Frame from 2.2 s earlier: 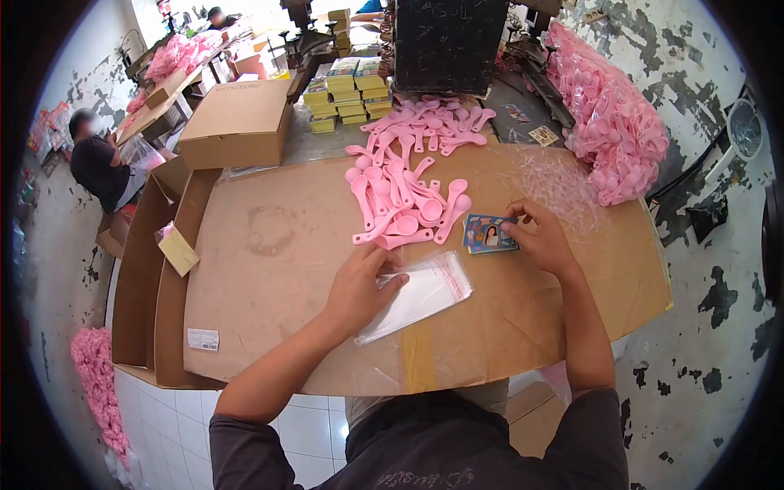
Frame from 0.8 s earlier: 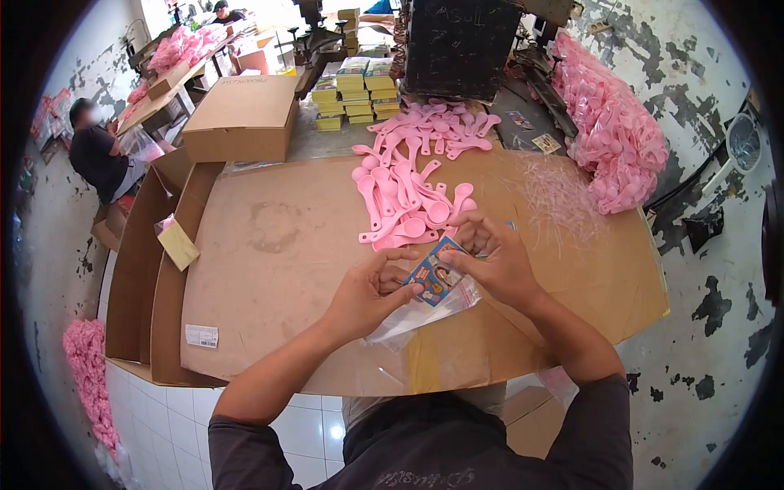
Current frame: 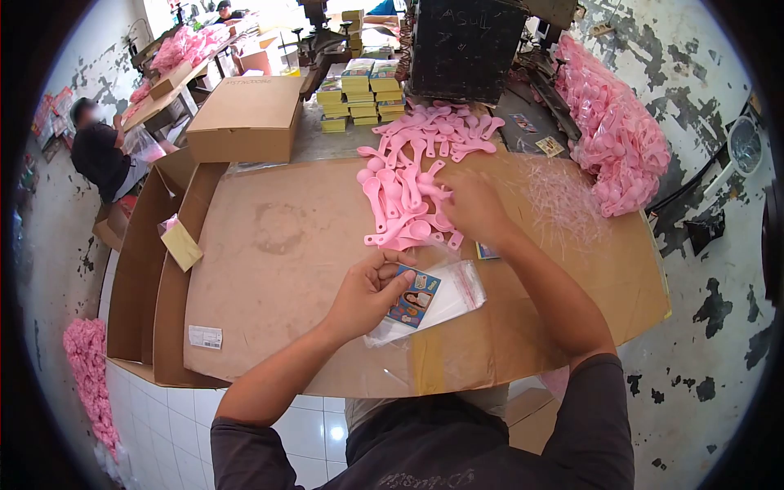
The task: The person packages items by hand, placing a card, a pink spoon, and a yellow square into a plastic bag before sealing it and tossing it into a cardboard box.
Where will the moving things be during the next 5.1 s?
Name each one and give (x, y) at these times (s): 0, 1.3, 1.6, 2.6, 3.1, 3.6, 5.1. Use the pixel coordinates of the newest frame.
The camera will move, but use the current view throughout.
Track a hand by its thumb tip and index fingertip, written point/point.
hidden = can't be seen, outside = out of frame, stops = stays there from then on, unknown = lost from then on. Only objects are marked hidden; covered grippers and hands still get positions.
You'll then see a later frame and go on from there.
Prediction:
blue picture card with yellow back: (413, 296) (412, 311) (405, 333) (422, 317) (422, 317) (411, 303) (434, 296)
clear plastic bag: (404, 309) (409, 313) (405, 328) (421, 320) (419, 320) (409, 306) (434, 298)
pink plastic spoon: hidden (409, 311) (401, 327) hidden hidden hidden (434, 328)
left hand: (411, 277)/(413, 265) (413, 273)/(421, 273) (418, 287)/(429, 287) (419, 283)/(422, 250) (422, 296)/(423, 254) (407, 272)/(412, 244) (406, 276)/(414, 263)
right hand: (446, 201)/(440, 182) (440, 269)/(433, 256) (434, 290)/(430, 281) (445, 254)/(445, 242) (442, 241)/(449, 229) (609, 218)/(604, 192) (454, 266)/(446, 263)

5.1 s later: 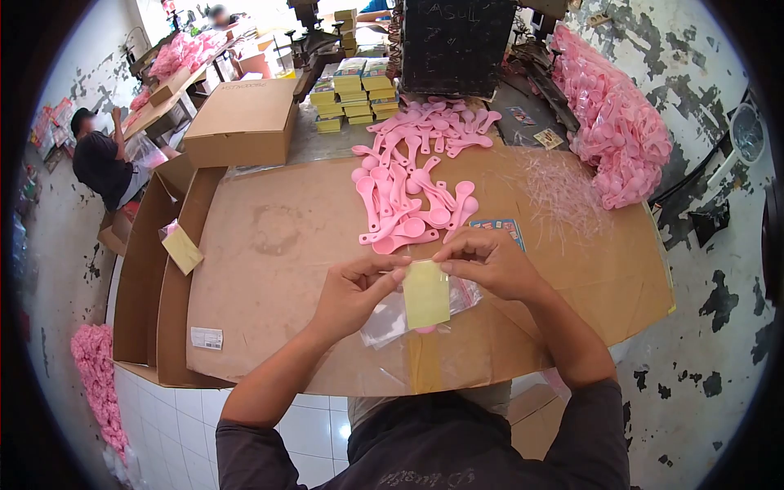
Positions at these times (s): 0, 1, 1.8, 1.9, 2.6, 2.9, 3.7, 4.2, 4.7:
blue picture card with yellow back: (426, 294) (316, 252) (325, 291) (258, 251) (122, 232) (139, 268) hidden hidden hidden
clear plastic bag: (426, 296) (317, 257) (326, 296) (261, 256) (122, 234) (143, 271) hidden hidden hidden
pink plastic spoon: (426, 327) (333, 302) (342, 336) (283, 285) (173, 278) (153, 275) hidden hidden hidden
blue picture card with yellow back: (499, 232) (499, 232) (499, 232) (499, 232) (499, 232) (499, 232) (497, 235) (496, 232) (460, 248)
stack of clear plastic bags: (402, 314) (409, 306) (396, 316) (405, 308) (429, 303) stops
left hand: (397, 274)/(406, 261) (287, 255)/(273, 210) (303, 288)/(306, 244) (230, 262)/(230, 236) (105, 233)/(106, 231) (119, 234)/(111, 231) (419, 286)/(418, 263) (410, 274)/(412, 264) (416, 269)/(412, 262)
right hand: (445, 263)/(437, 260) (439, 275)/(430, 257) (420, 307)/(415, 301) (455, 293)/(454, 286) (607, 205)/(602, 199) (617, 208)/(610, 192) (506, 236)/(504, 219) (509, 224)/(505, 215) (470, 240)/(464, 229)

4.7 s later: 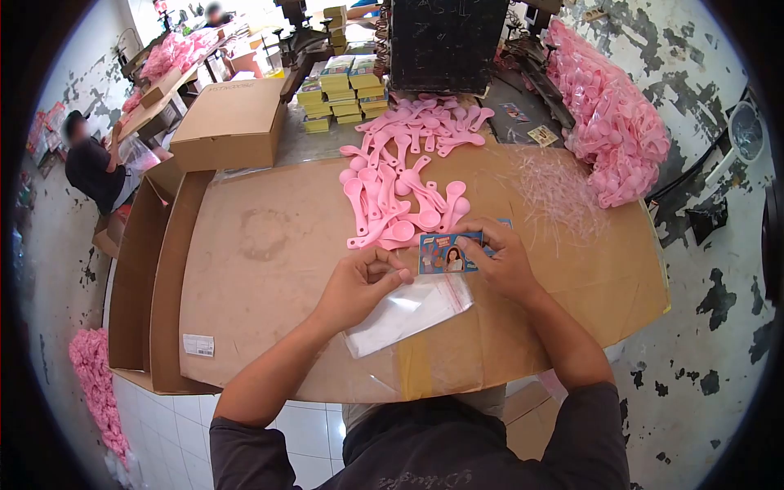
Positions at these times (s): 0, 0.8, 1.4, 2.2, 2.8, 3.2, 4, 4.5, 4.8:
blue picture card with yellow back: (450, 254) (453, 254) (405, 304) (393, 292) (409, 320) (405, 328) (396, 347) (397, 331) (397, 331)
clear plastic bag: (408, 306) (408, 307) (400, 311) (390, 299) (401, 316) (398, 308) (401, 341) (400, 331) (401, 331)
pink plastic spoon: hidden hidden (418, 218) (450, 238) (399, 316) (427, 291) hidden hidden hidden
left hand: (404, 275)/(401, 268) (407, 281)/(406, 261) (411, 284)/(411, 264) (398, 272)/(400, 250) (407, 285)/(417, 265) (402, 292)/(413, 254) (407, 300)/(408, 272) (409, 294)/(411, 260) (409, 284)/(412, 253)
right hand: (460, 245)/(454, 234) (467, 241)/(460, 229) (434, 285)/(430, 271) (487, 217)/(475, 214) (440, 266)/(406, 221) (441, 275)/(436, 269) (406, 284)/(400, 263) (523, 220)/(522, 228) (604, 215)/(603, 181)

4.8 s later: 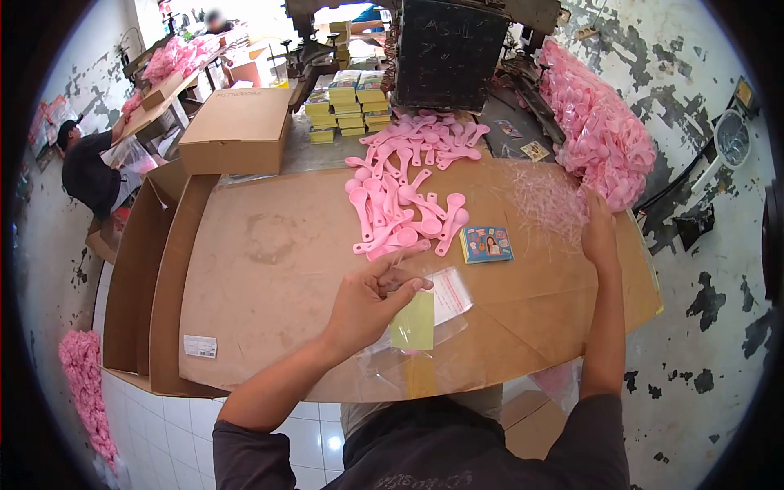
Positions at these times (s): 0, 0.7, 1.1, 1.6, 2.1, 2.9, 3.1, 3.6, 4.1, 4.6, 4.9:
blue picture card with yellow back: (413, 320) (436, 287) (437, 286) (438, 289) (436, 290) (180, 230) (173, 238) hidden hidden hidden hidden
clear plastic bag: (413, 323) (435, 289) (437, 287) (438, 291) (436, 293) (181, 232) (173, 240) hidden hidden hidden hidden
pink plastic spoon: hidden (431, 263) hidden hidden hidden (177, 234) hidden hidden hidden hidden hidden
blue picture card with yellow back: (486, 244) (486, 244) (486, 244) (486, 244) (486, 244) (486, 243) (487, 242) (471, 261) (458, 253) (448, 282) (439, 292)
left hand: (419, 281)/(421, 254) (409, 276)/(412, 261) (402, 276)/(411, 264) (404, 278)/(408, 268) (405, 274)/(406, 260) (221, 247)/(228, 232) (402, 313)/(400, 285) (408, 293)/(406, 284) (412, 287)/(404, 256) (418, 301)/(417, 266) (424, 302)/(424, 269)
right hand: (593, 223)/(591, 191) (443, 268)/(434, 260) (450, 264)/(443, 260) (449, 268)/(442, 264) (446, 270)/(436, 255) (495, 240)/(495, 221) (495, 242)/(493, 226) (477, 252)/(470, 244) (466, 249)/(461, 234) (444, 277)/(443, 256) (438, 283)/(438, 263)

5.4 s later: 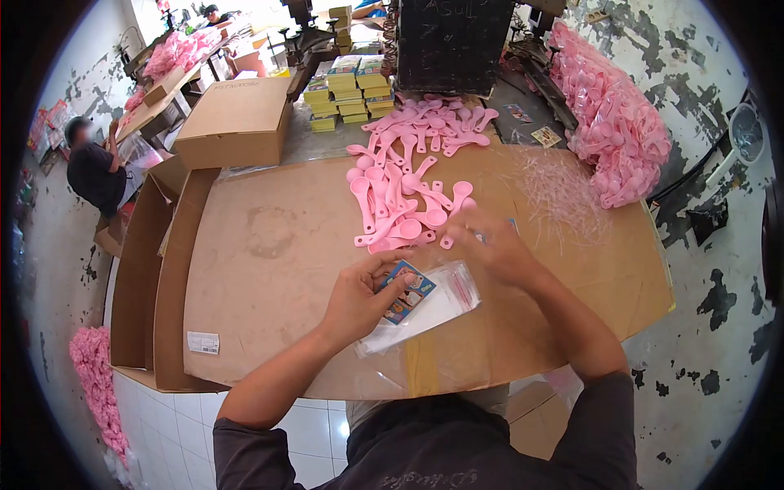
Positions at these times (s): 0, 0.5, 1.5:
blue picture card with yellow back: (403, 292) (399, 292) (401, 336)
clear plastic bag: (394, 304) (394, 301) (404, 321)
pink plastic spoon: hidden (433, 184) (406, 313)
left hand: (411, 281)/(409, 257) (402, 271)/(405, 258) (416, 291)/(427, 277)
right hand: (449, 238)/(442, 234) (457, 186)/(455, 181) (435, 283)/(392, 254)

